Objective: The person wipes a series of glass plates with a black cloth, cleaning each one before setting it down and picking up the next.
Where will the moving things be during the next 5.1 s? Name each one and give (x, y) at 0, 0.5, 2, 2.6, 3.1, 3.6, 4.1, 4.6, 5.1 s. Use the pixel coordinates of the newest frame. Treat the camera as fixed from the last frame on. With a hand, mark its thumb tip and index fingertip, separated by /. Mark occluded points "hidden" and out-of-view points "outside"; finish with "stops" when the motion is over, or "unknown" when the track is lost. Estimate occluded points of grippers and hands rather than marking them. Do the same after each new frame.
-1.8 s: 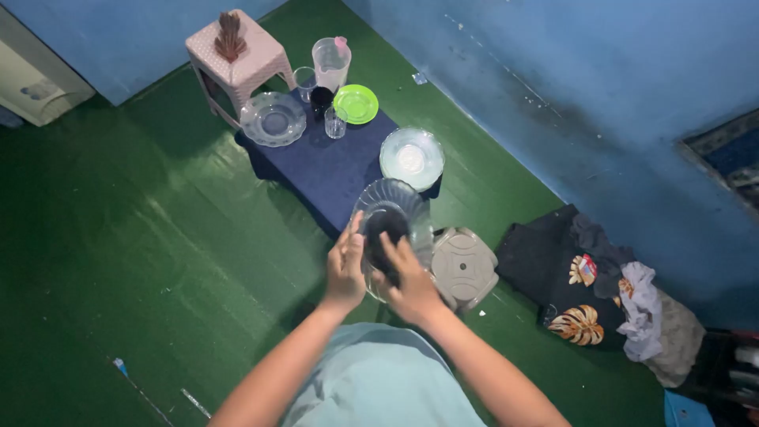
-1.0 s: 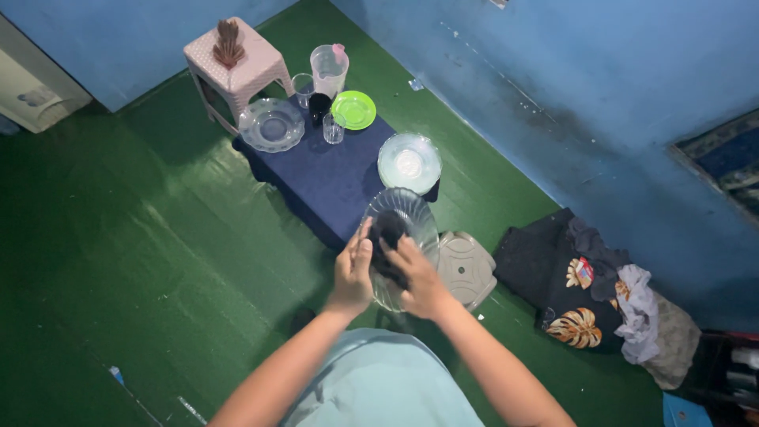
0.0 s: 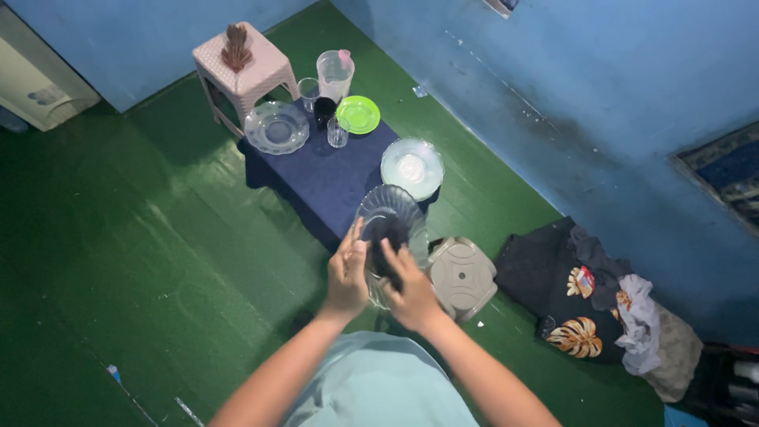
clear ribbed glass plate: (391, 247) (408, 261) (435, 253) (424, 240) (404, 246) (390, 224) (398, 254) (388, 266) (387, 243)
black cloth: (385, 243) (405, 212) (550, 213) (412, 242) (423, 225) (414, 236) (418, 239) (422, 255) (415, 257)
left hand: (356, 244)/(362, 221) (370, 246)/(376, 226) (367, 260)/(396, 251) (375, 240)/(415, 245) (378, 235)/(406, 234) (347, 209)/(381, 207) (387, 234)/(395, 254) (373, 243)/(393, 249) (358, 223)/(385, 227)
right hand: (382, 284)/(386, 242) (391, 251)/(399, 204) (525, 223)/(550, 206) (409, 270)/(419, 227) (429, 224)/(428, 183) (411, 263)/(419, 221) (410, 250)/(416, 206) (419, 252)/(426, 212) (416, 260)/(424, 226)

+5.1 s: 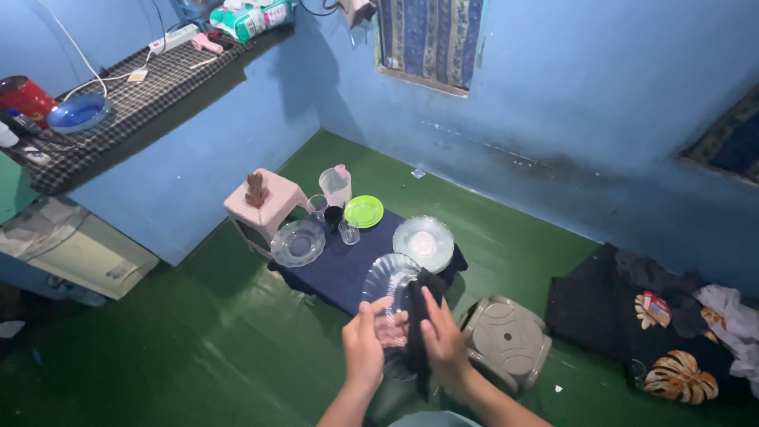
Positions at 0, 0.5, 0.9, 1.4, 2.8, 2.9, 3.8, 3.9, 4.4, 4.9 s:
clear ribbed glass plate: (394, 316) (405, 335) (403, 339) (408, 342) (412, 326) (408, 327) (395, 297) (399, 306) (446, 348) (468, 380)
black cloth: (421, 323) (410, 305) (407, 303) (421, 307) (434, 311) (429, 315) (457, 283) (449, 280) (440, 332) (465, 362)
left hand: (362, 304)/(390, 301) (393, 315)/(411, 323) (403, 319)/(408, 329) (419, 329)/(403, 344) (404, 328)/(415, 324) (405, 330)/(410, 322) (347, 314)/(365, 294) (359, 319)/(368, 301) (411, 337)/(424, 347) (432, 369)/(439, 379)
right hand: (422, 325)/(423, 291) (410, 327)/(406, 290) (405, 322)/(400, 286) (418, 307)/(411, 279) (429, 293)/(415, 279) (425, 303)/(406, 297) (443, 290)/(455, 271) (432, 303)/(449, 270) (439, 371)/(437, 328) (463, 404)/(456, 359)

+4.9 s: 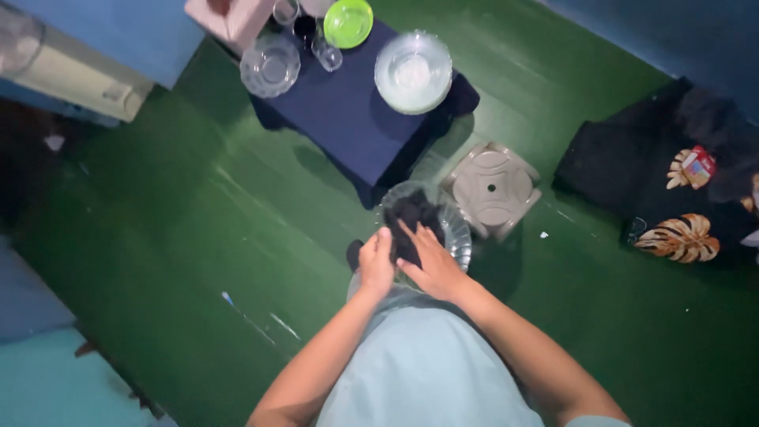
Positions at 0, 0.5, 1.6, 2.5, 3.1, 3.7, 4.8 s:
clear ribbed glass plate: (423, 237) (406, 210) (324, 149) (375, 316) (292, 241) (243, 185) (356, 244)
black cloth: (414, 225) (387, 206) (333, 106) (375, 272) (301, 210) (269, 179) (346, 240)
left hand: (385, 225)/(397, 232) (365, 208)/(381, 218) (292, 148)/(309, 132) (339, 286)/(363, 269) (247, 226)/(272, 207) (208, 177)/(231, 158) (318, 230)/(332, 203)
right hand: (401, 265)/(404, 222) (391, 249)/(379, 205) (325, 137)/(323, 90) (344, 302)/(374, 271) (285, 244)/(296, 203) (256, 210)/(259, 171) (328, 272)/(345, 227)

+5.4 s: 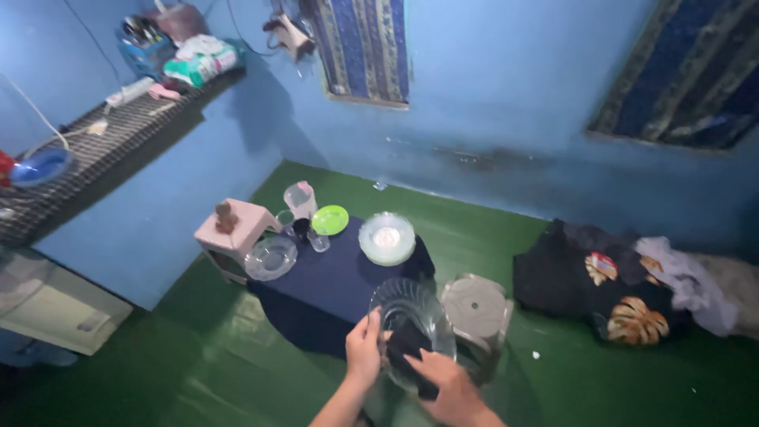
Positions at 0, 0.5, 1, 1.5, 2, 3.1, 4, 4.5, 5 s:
clear ribbed glass plate: (412, 336) (438, 366) (416, 319) (416, 374) (431, 349) (415, 343) (447, 327) (441, 335) (428, 341)
black cloth: (412, 353) (500, 348) (424, 333) (439, 337) (457, 349) (437, 357) (469, 324) (456, 333) (439, 328)
left hand: (375, 312)/(384, 307) (390, 367)/(399, 333) (370, 319)/(389, 312) (399, 342)/(419, 361) (390, 332)/(420, 341) (384, 320)/(410, 324) (426, 326)/(447, 329) (428, 328)/(442, 336) (424, 322)/(434, 341)
right hand: (420, 394)/(411, 357) (480, 372)/(479, 329) (404, 381)/(406, 326) (432, 365)/(432, 321) (452, 353)/(460, 321) (430, 380)/(430, 346) (466, 308)/(466, 283) (453, 323)/(459, 297) (434, 342)/(437, 311)

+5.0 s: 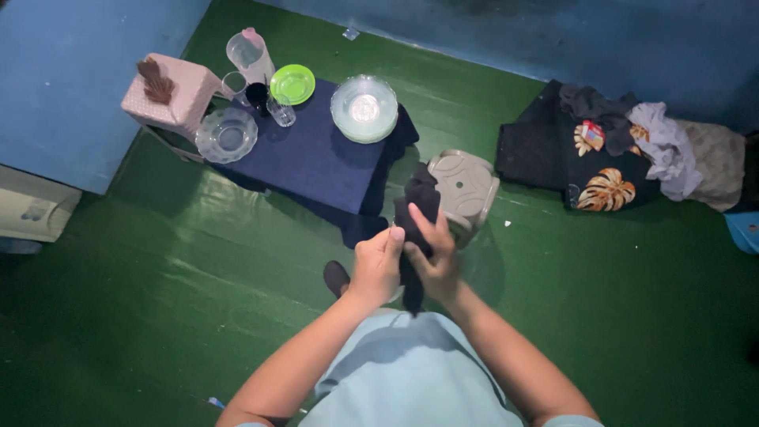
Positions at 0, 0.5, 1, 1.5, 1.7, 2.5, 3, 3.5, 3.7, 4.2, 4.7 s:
clear ribbed glass plate: (403, 247) (412, 218) (408, 222) (431, 249) (429, 250) (372, 235) (329, 220) (287, 158) (290, 152) (298, 148) (291, 160)
black cloth: (416, 231) (455, 242) (468, 236) (414, 228) (418, 225) (429, 226) (374, 204) (353, 184) (365, 191) (382, 201) (417, 231)
left hand: (400, 228)/(409, 243) (437, 280)/(430, 242) (351, 235)/(364, 211) (386, 242)/(399, 245) (386, 245)/(393, 228) (326, 233)/(338, 226) (305, 238)/(309, 231) (280, 181)/(275, 176) (281, 176)/(277, 172) (293, 180)/(270, 173) (377, 229)/(376, 218)
right hand: (409, 248)/(416, 211) (455, 221)/(431, 212) (458, 232)/(458, 219) (399, 282)/(398, 235) (397, 270)/(420, 222) (422, 227)/(420, 220) (368, 201)/(370, 202) (354, 183)/(360, 176) (366, 191)/(375, 184) (392, 200)/(388, 199) (434, 236)/(422, 234)

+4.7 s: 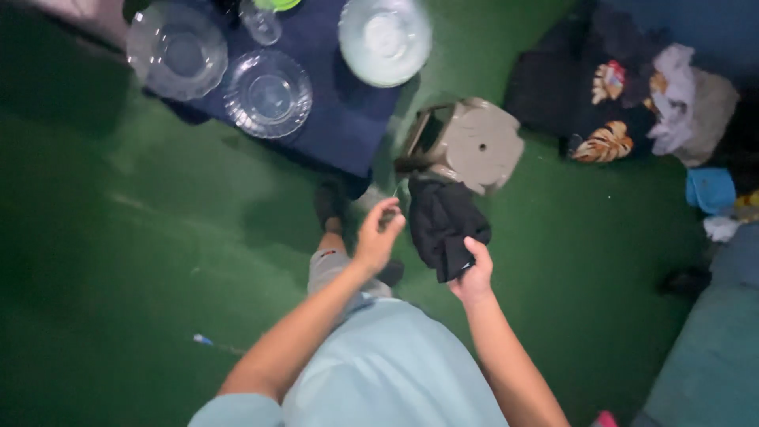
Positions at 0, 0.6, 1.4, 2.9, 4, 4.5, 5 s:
black cloth: (447, 225) (517, 279) (504, 182) (493, 225) (437, 285) (367, 300) (414, 299)
clear scalloped glass plate: (385, 36) (385, 36) (387, 23) (520, 264) (456, 351) (366, 374) (416, 375)
left hand: (402, 222)/(398, 205) (440, 280)/(442, 270) (369, 75)/(357, 85) (450, 230)/(462, 208) (381, 311)/(397, 278) (310, 333)/(330, 292) (358, 334)/(371, 293)
right hand: (470, 236)/(451, 227) (542, 292)/(518, 263) (532, 190)/(516, 173) (462, 280)/(476, 227) (413, 330)/(415, 296) (357, 340)/(341, 306) (406, 328)/(403, 294)

